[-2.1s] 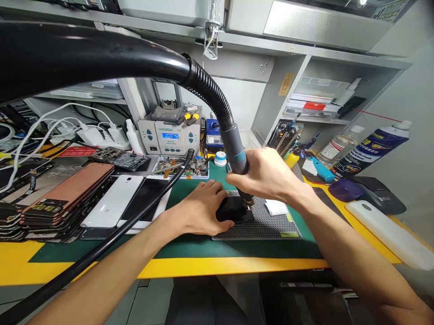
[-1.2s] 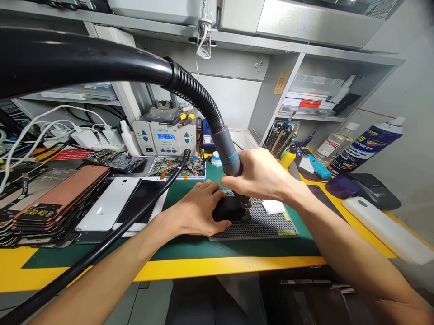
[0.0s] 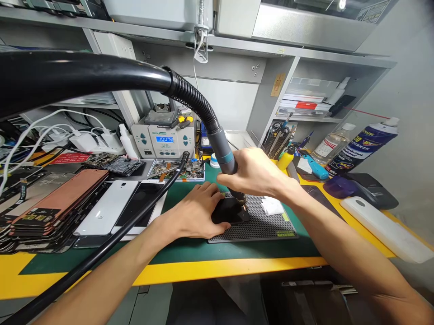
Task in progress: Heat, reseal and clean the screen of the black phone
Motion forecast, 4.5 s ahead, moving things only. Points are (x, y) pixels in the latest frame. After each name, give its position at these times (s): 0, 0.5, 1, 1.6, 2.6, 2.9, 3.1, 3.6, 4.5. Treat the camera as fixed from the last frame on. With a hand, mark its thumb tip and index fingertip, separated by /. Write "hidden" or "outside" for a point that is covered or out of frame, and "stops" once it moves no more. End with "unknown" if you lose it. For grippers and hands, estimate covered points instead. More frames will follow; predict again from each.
grey hot air gun with teal ring: (226, 160) (230, 157) (255, 150) (263, 143) stops
left hand: (228, 225)/(229, 202) (228, 225)/(227, 204) (228, 223)/(228, 202) (228, 221)/(231, 200) (229, 220)/(232, 201) (228, 221)/(232, 201) (229, 221)/(233, 201) (231, 224)/(240, 202) (232, 229)/(244, 214)
right hand: (225, 175)/(241, 173) (228, 174)/(244, 173) (246, 168)/(260, 171) (252, 158)/(268, 163) (251, 155)/(267, 161) stops

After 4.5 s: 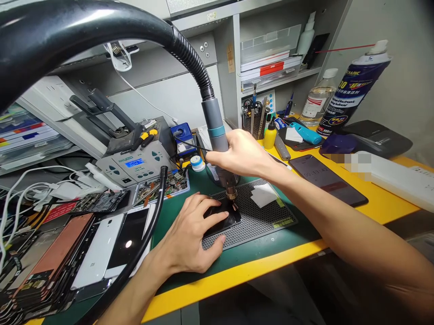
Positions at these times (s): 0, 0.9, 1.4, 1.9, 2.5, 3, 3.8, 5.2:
grey hot air gun with teal ring: (218, 135) (218, 137) (217, 137) (218, 136) (219, 133) (217, 136) (202, 145) (161, 167)
left hand: (221, 237)/(231, 216) (221, 237)/(231, 215) (222, 238)/(230, 216) (222, 239)/(231, 216) (222, 238)/(230, 215) (222, 239)/(231, 216) (223, 242)/(231, 219) (205, 197)/(200, 184)
right hand: (212, 156)/(227, 156) (212, 158)/(228, 158) (211, 157)/(227, 158) (211, 157)/(228, 157) (213, 154)/(229, 156) (211, 157)/(226, 157) (198, 168)/(218, 167) (246, 208)/(241, 213)

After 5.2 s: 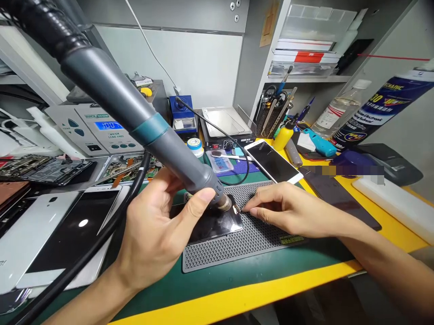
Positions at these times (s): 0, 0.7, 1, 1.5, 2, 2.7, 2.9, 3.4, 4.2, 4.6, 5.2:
grey hot air gun with teal ring: (151, 131) (162, 135) (163, 137) (166, 140) (166, 141) (163, 138) stops
left hand: (210, 192)/(203, 172) (217, 198)/(214, 176) (219, 200)/(215, 173) (220, 201)/(216, 178) (219, 202)/(215, 178) (218, 196)/(215, 177) (218, 196)/(215, 176) (220, 194)/(215, 174) (220, 194)/(216, 175) stops

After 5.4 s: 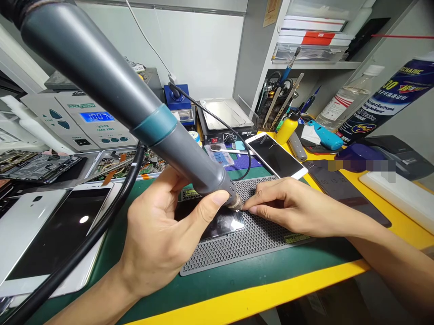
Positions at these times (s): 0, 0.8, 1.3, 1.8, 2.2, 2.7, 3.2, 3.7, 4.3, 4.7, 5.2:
grey hot air gun with teal ring: (156, 125) (155, 126) (154, 126) (135, 105) (194, 79) (221, 96) (220, 95) (221, 89) (222, 99) (221, 105) (212, 104)
left hand: (221, 197)/(216, 170) (222, 198)/(217, 173) (221, 197)/(216, 173) (214, 188)/(211, 166) (238, 188)/(241, 159) (243, 194)/(251, 161) (243, 189)/(250, 156) (245, 184)/(247, 152) (244, 191)/(251, 163) (249, 194)/(262, 166) (243, 191)/(243, 168)
right hand: (253, 211)/(242, 215) (253, 212)/(243, 217) (253, 211)/(243, 215) (260, 195)/(279, 202) (275, 167)/(291, 187) (293, 177)/(306, 181) (291, 178)/(302, 183) (287, 177)/(299, 184) (285, 178)/(300, 185) (282, 177)/(299, 185) (281, 179)/(299, 187)

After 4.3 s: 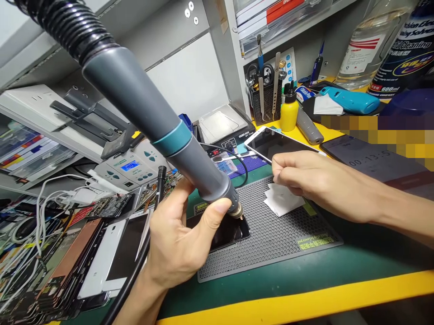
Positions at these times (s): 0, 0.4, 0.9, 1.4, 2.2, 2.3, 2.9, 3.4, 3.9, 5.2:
grey hot air gun with teal ring: (173, 139) (169, 147) (168, 145) (176, 141) (168, 138) (168, 138) (170, 137) (168, 137) (168, 135) (174, 138)
left hand: (222, 204)/(219, 179) (221, 208)/(218, 183) (215, 206)/(210, 186) (215, 207)/(210, 185) (214, 202)/(207, 182) (213, 201)/(208, 181) (215, 201)/(208, 180) (214, 200)/(208, 177) (215, 201)/(208, 177) (219, 205)/(213, 184)
right hand: (278, 178)/(295, 183) (274, 177)/(295, 183) (273, 180)/(295, 186) (268, 183)/(290, 187) (267, 184)/(289, 188) (269, 183)/(289, 188) stops

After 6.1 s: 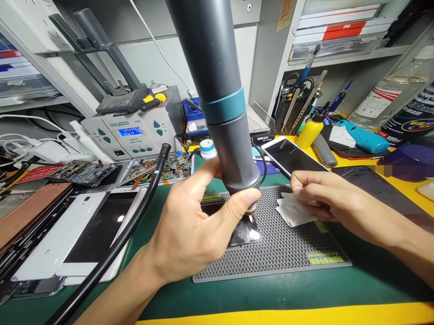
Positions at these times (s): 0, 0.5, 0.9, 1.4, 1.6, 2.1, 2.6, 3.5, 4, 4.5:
grey hot air gun with teal ring: (224, 108) (225, 109) (225, 109) (199, 112) (155, 121) (115, 191) (120, 194) (123, 197) (123, 198) (128, 199)
left hand: (253, 196)/(253, 172) (252, 193)/(251, 171) (254, 194)/(253, 173) (238, 192)/(237, 171) (225, 192)/(221, 167) (214, 215)/(197, 188) (216, 217)/(197, 190) (218, 218)/(199, 191) (218, 221)/(202, 195) (216, 229)/(205, 199)

